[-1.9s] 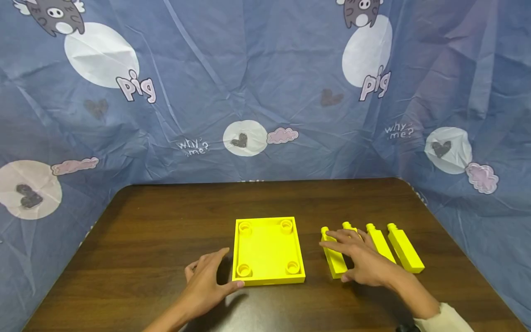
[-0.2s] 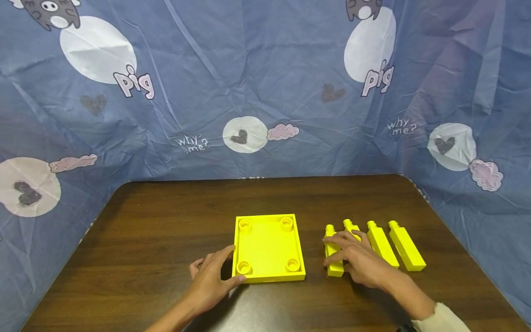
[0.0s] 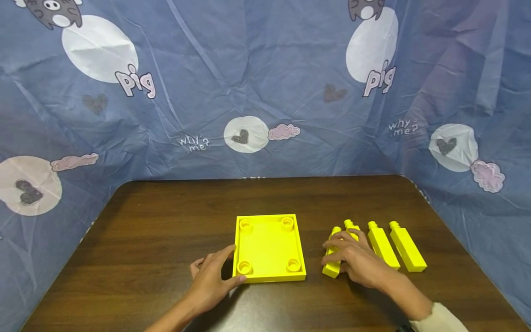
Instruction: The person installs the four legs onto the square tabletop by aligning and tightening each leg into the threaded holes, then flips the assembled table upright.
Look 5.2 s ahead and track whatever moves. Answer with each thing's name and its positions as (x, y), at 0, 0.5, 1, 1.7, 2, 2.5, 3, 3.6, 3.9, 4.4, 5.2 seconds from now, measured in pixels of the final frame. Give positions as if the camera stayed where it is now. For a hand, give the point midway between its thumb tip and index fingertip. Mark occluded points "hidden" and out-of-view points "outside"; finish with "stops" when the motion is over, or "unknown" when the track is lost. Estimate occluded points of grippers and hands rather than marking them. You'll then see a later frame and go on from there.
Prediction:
yellow table leg: (334, 253) (327, 246) (322, 241) (313, 224) (310, 222) (301, 217) (292, 216) (275, 213) (267, 212) (256, 210) (249, 208)
right hand: (326, 258) (317, 243) (314, 237) (311, 217) (310, 214) (302, 209) (293, 207) (276, 203) (269, 201) (258, 198) (250, 196)

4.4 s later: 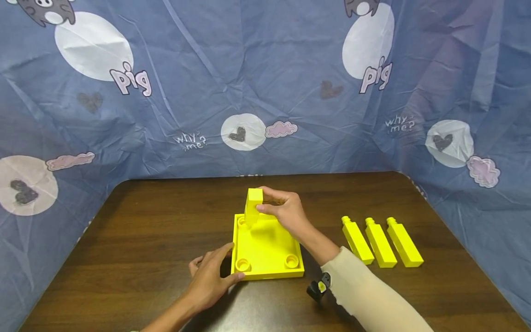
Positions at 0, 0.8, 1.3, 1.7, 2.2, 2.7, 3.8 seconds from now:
yellow table leg: (253, 207) (246, 206) (244, 209) stops
right hand: (256, 196) (248, 194) (245, 198) (242, 198) (238, 197) stops

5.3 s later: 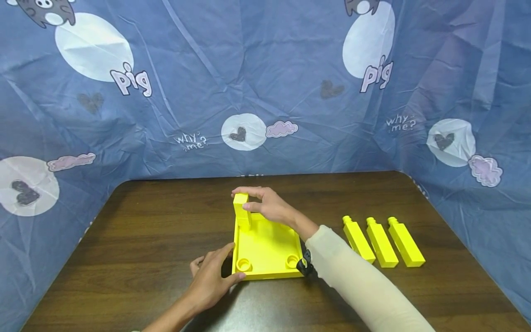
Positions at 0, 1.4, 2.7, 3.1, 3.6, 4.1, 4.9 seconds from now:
right hand: (237, 198) (236, 196) (237, 197) (237, 197) (237, 197) (237, 197) (256, 194)

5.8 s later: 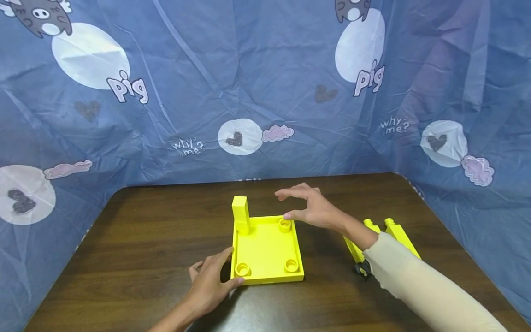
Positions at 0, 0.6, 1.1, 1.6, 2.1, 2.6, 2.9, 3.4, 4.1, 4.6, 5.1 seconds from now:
right hand: (277, 204) (296, 213) (308, 218) (318, 220) (328, 228) (341, 242) (348, 242) (353, 246) (352, 249) (344, 245) (338, 242)

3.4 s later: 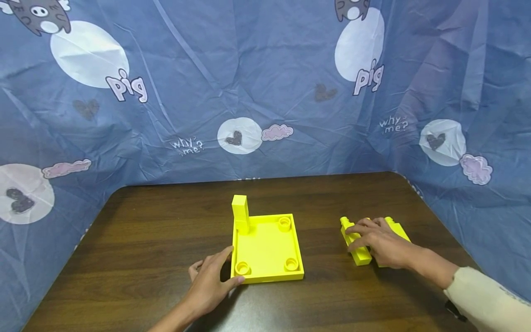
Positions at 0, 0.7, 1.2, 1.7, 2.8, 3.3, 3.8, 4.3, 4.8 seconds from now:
yellow table leg: (355, 242) (355, 242) (355, 245) (350, 243) (326, 222) (315, 217) (307, 213) (298, 206) (291, 207)
right hand: (352, 244) (351, 248) (344, 243) (337, 240) (317, 220) (310, 214) (304, 207) (297, 199) (290, 196)

